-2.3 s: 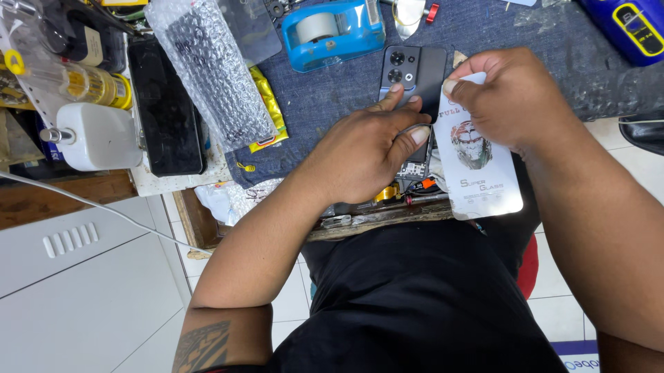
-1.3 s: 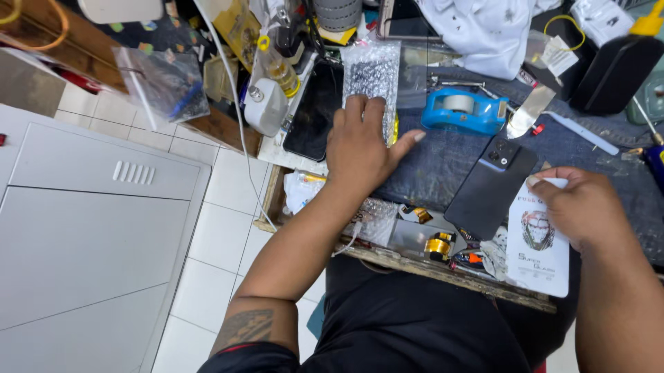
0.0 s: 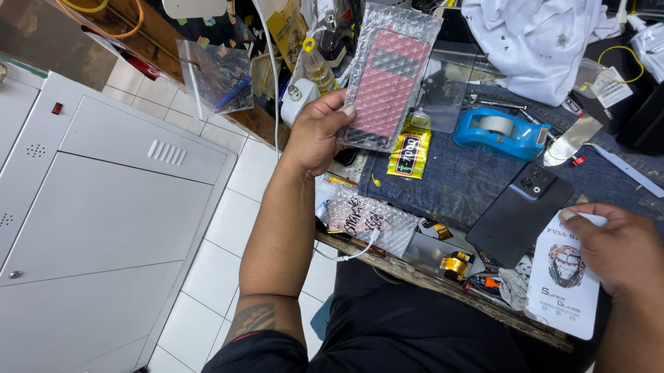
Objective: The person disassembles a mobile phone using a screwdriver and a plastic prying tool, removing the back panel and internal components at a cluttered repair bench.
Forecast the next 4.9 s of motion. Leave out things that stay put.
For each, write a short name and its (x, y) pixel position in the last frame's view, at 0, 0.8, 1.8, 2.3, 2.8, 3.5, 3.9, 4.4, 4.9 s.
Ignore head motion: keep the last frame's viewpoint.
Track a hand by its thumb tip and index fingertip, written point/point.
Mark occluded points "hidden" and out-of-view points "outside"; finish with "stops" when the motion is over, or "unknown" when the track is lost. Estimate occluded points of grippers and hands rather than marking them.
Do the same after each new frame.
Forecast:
dark smartphone body: (520, 216) (520, 216) (513, 208) (496, 201) (510, 218) (543, 217) (510, 222) (506, 227) (512, 242)
dark grey phone back panel: (520, 216) (520, 216) (515, 206) (500, 200) (514, 216) (547, 214) (514, 220) (508, 226) (517, 236)
white screen protector card: (565, 273) (555, 271) (548, 276) (631, 266) (632, 251) stops
bubble-wrapped phone part: (386, 79) (372, 50) (385, 99) stops
black squeeze bottle with yellow nozzle: (643, 109) (643, 109) (643, 109) (643, 109) outside (605, 320) (555, 305) (560, 301) (578, 331)
left hand: (353, 110)/(366, 92) (342, 99)/(349, 72) (528, 267)/(546, 206) (526, 236)/(540, 210) (515, 230)/(530, 228) (550, 236)/(549, 235) (502, 266)/(552, 245) (497, 263)/(528, 247) (551, 273)/(536, 256)
right hand: (565, 215)/(565, 214) (557, 217)/(557, 215) (559, 225)/(557, 224) (650, 217)/outside (652, 148)/outside (597, 325)/(652, 298) (567, 321)/(610, 298) (580, 325)/(618, 307) (582, 343)/(639, 348)

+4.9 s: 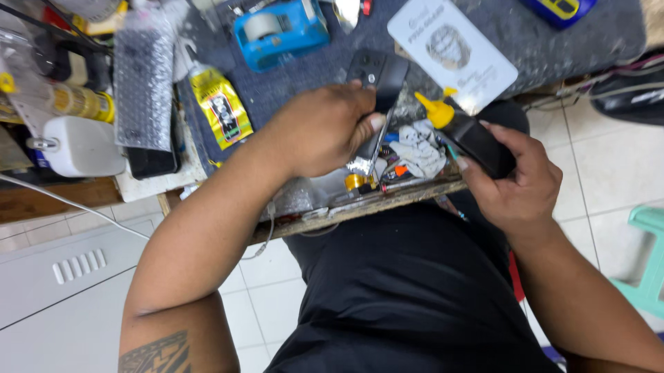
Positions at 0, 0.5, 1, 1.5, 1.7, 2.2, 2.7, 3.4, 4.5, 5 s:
dark smartphone body: (368, 112) (378, 106) (387, 96) (387, 90) (387, 91) (387, 88) (365, 107) (344, 82) (337, 84) (325, 90)
dark grey phone back panel: (368, 104) (376, 98) (386, 87) (385, 81) (385, 81) (383, 79) (360, 97) (342, 79) (330, 82) (314, 91)
black squeeze bottle with yellow nozzle: (475, 143) (466, 139) (467, 118) (461, 97) (464, 90) (452, 71) (471, 83) (440, 108) (462, 103) (486, 12)
left hand: (381, 121)/(366, 114) (390, 111)/(373, 111) (398, 111)/(383, 108) (397, 112)/(387, 105) (396, 113)/(385, 109) (394, 111)/(386, 104) (356, 119)/(361, 100) (377, 91)/(357, 45) (344, 81)/(342, 71) (336, 80)/(338, 67)
right hand: (462, 157)/(497, 126) (459, 156)/(483, 124) (463, 144)/(480, 103) (457, 129)/(466, 81) (454, 123)/(465, 73) (438, 115)/(459, 62) (458, 101)/(475, 47) (431, 131)/(440, 83) (452, 126)/(465, 84) (479, 57)/(529, 12)

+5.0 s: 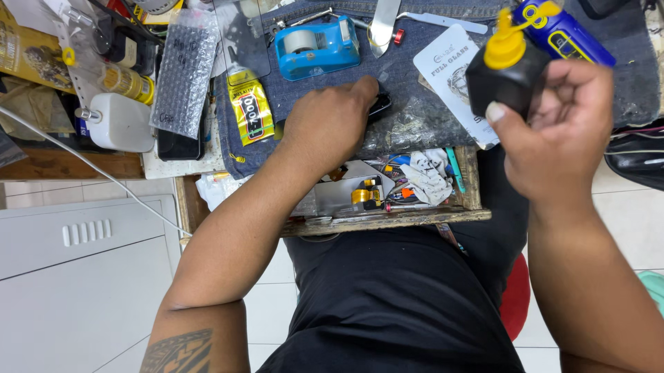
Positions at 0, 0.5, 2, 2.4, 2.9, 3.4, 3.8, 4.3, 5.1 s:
dark smartphone body: (348, 114) (341, 107) (342, 110) (337, 108) (342, 122) (346, 145) (343, 154) (364, 156) (401, 192)
dark grey phone back panel: (337, 114) (331, 108) (331, 109) (327, 109) (339, 120) (344, 145) (341, 154) (320, 161) (330, 163)
black squeeze bottle with yellow nozzle: (505, 78) (489, 63) outside outside stops
left hand: (359, 107)/(363, 95) (354, 103)/(362, 88) (354, 101)/(357, 89) (356, 96)/(356, 90) (359, 136)/(362, 108) (364, 170)/(356, 122) (362, 174)/(361, 139) (353, 159)/(345, 147) (338, 120)/(338, 133)
right hand: (495, 109)/(545, 78) (485, 92)/(519, 46) outside outside (369, 145)/(370, 84) (373, 178)/(378, 99) (363, 190)/(370, 107) (382, 185)/(385, 108) (442, 156)/(378, 154)

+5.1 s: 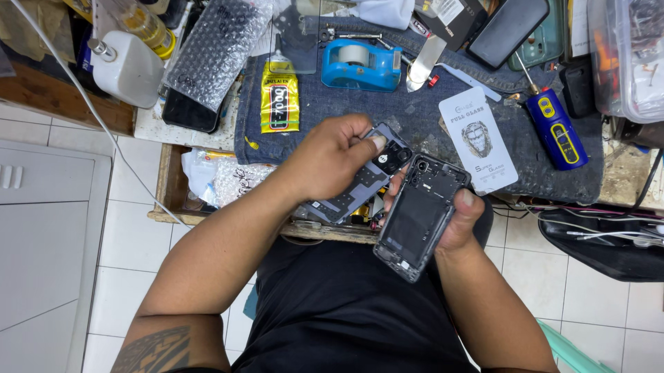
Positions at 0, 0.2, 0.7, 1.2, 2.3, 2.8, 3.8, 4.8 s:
dark smartphone body: (420, 218) (448, 213) (453, 206) (454, 204) (444, 201) (440, 174) (393, 117) (401, 156)
dark grey phone back panel: (358, 176) (341, 159) (330, 161) (319, 167) (322, 171) (319, 173) (325, 200) (340, 136)
blue and yellow electric screwdriver: (556, 128) (556, 128) (556, 128) (556, 128) (556, 128) (556, 128) (556, 128) (569, 184)
left hand: (380, 140)/(372, 151) (349, 119)/(353, 131) (322, 127)/(334, 129) (307, 133)/(323, 131) (309, 133)/(323, 139) (298, 130)/(323, 132) (282, 176)/(337, 157) (296, 115)/(361, 100)
right hand: (469, 197)/(402, 179) (508, 184)/(426, 166) (515, 179)/(429, 161) (522, 182)/(431, 160) (517, 185)/(426, 163) (514, 143)/(429, 134) (391, 134)/(402, 109) (560, 177)/(574, 173)

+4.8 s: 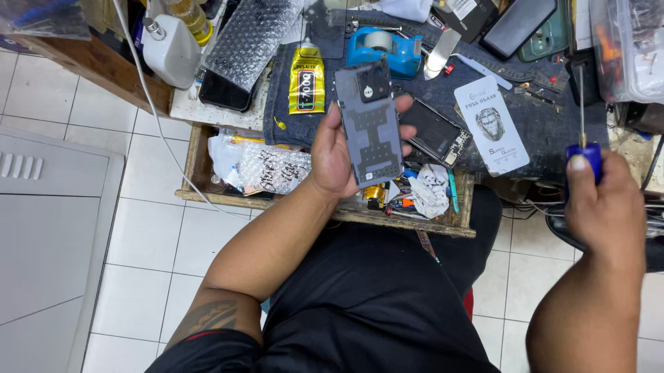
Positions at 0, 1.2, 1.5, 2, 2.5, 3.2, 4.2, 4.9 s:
dark grey phone back panel: (369, 123) (379, 114) (377, 116) (373, 118) (372, 120) (363, 100) (370, 112) (377, 112)
blue and yellow electric screwdriver: (584, 171) (445, 228) (443, 227) (439, 228) (435, 228) (428, 223) (429, 221) (430, 217)
left hand: (330, 104)/(389, 90) (333, 91)/(402, 91) (333, 90)/(398, 87) (329, 92)/(394, 85) (329, 95)/(392, 88) (352, 100)/(371, 57) (360, 110)/(369, 67) (365, 114)/(378, 75)
right hand: (575, 164)/(588, 161) (434, 232)/(442, 210) (433, 233)/(439, 210) (429, 233)/(434, 213) (426, 234)/(429, 210) (425, 231)/(423, 210) (421, 228)/(425, 200) (421, 222)/(425, 194)

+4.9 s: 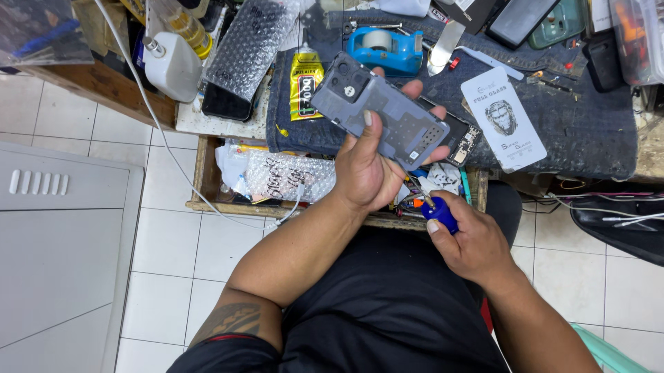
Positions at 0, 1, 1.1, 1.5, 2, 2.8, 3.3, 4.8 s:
dark grey phone back panel: (381, 112) (409, 137) (424, 146) (420, 151) (380, 101) (385, 105) (391, 102) (400, 112)
blue and yellow electric screwdriver: (440, 216) (455, 199) (476, 192) (486, 183) (459, 189) (441, 189) (437, 195) (431, 203)
left hand: (368, 114)/(380, 74) (400, 158)/(426, 114) (366, 159)/(405, 128) (375, 165)/(410, 142) (353, 137)/(380, 113) (356, 134)/(385, 116) (359, 133)/(390, 114) (365, 135)/(397, 119)
right hand: (430, 222)/(434, 193) (468, 195)/(441, 170) (487, 186)/(458, 165) (490, 185)/(463, 166) (451, 194)/(455, 167) (431, 193)/(439, 164) (427, 200)/(434, 171) (420, 209)/(428, 181)

